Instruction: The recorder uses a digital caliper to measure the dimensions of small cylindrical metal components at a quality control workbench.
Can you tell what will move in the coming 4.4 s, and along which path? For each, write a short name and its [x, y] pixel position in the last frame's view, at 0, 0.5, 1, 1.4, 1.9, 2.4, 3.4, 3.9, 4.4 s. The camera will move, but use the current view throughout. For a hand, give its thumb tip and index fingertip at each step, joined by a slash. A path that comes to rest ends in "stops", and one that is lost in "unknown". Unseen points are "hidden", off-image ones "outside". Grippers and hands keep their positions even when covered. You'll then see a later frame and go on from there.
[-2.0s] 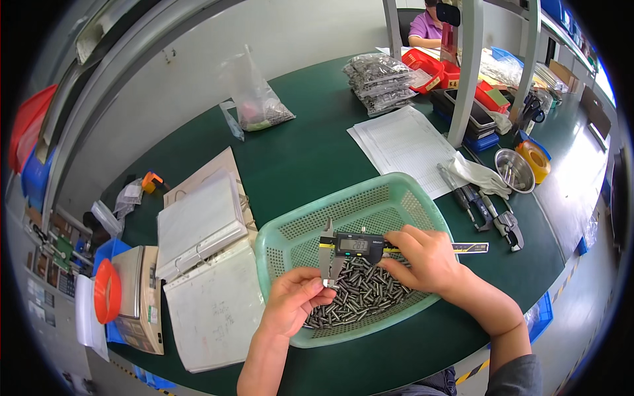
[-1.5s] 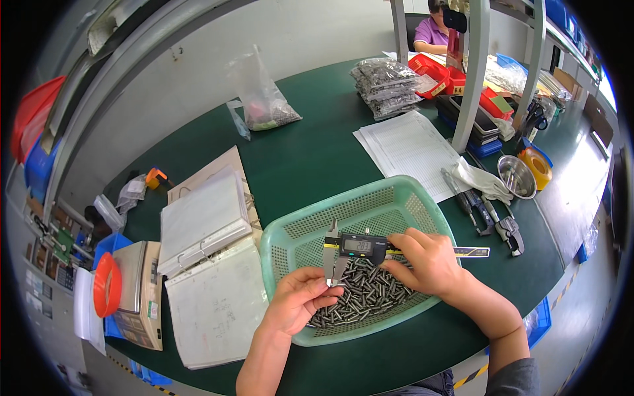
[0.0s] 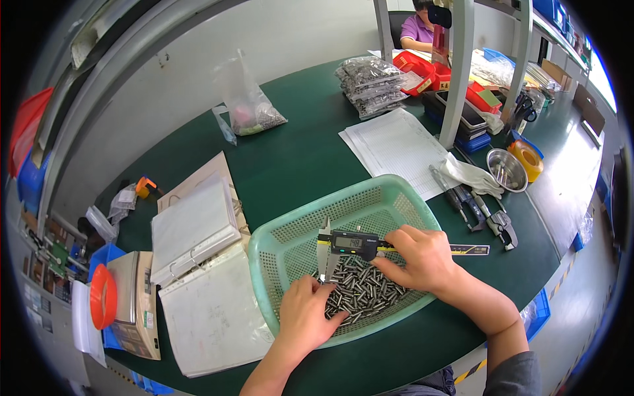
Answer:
small metal pin: hidden hidden hidden hidden hidden hidden hidden [350, 298] [319, 284]
left hand: [342, 310]/[333, 288] [331, 306]/[328, 305] [334, 301]/[332, 297] [325, 286]/[320, 283] [315, 287]/[312, 276] [327, 294]/[320, 277] [347, 316]/[353, 301] [343, 302]/[345, 297] [318, 289]/[314, 280]

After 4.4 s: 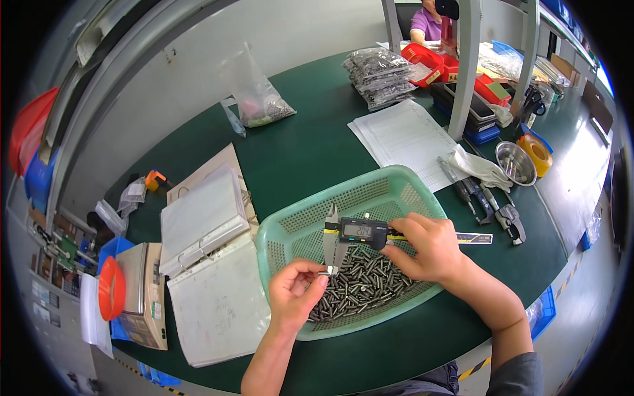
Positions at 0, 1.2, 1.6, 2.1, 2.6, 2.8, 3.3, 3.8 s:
digital caliper: [374, 233] [374, 235] [371, 238] [371, 223] [362, 223] [363, 222] [361, 222] [369, 226]
left hand: [324, 279]/[321, 269] [325, 281]/[315, 273] [326, 285]/[317, 274] [326, 280]/[320, 270] [354, 296]/[355, 286] [354, 293]/[354, 284] [346, 286]/[346, 277] [326, 274]/[322, 265]
right hand: [385, 250]/[395, 227] [385, 252]/[393, 230] [381, 257]/[394, 235] [382, 241]/[394, 222] [374, 240]/[383, 220] [374, 241]/[383, 220] [373, 240]/[383, 220] [380, 244]/[392, 224]

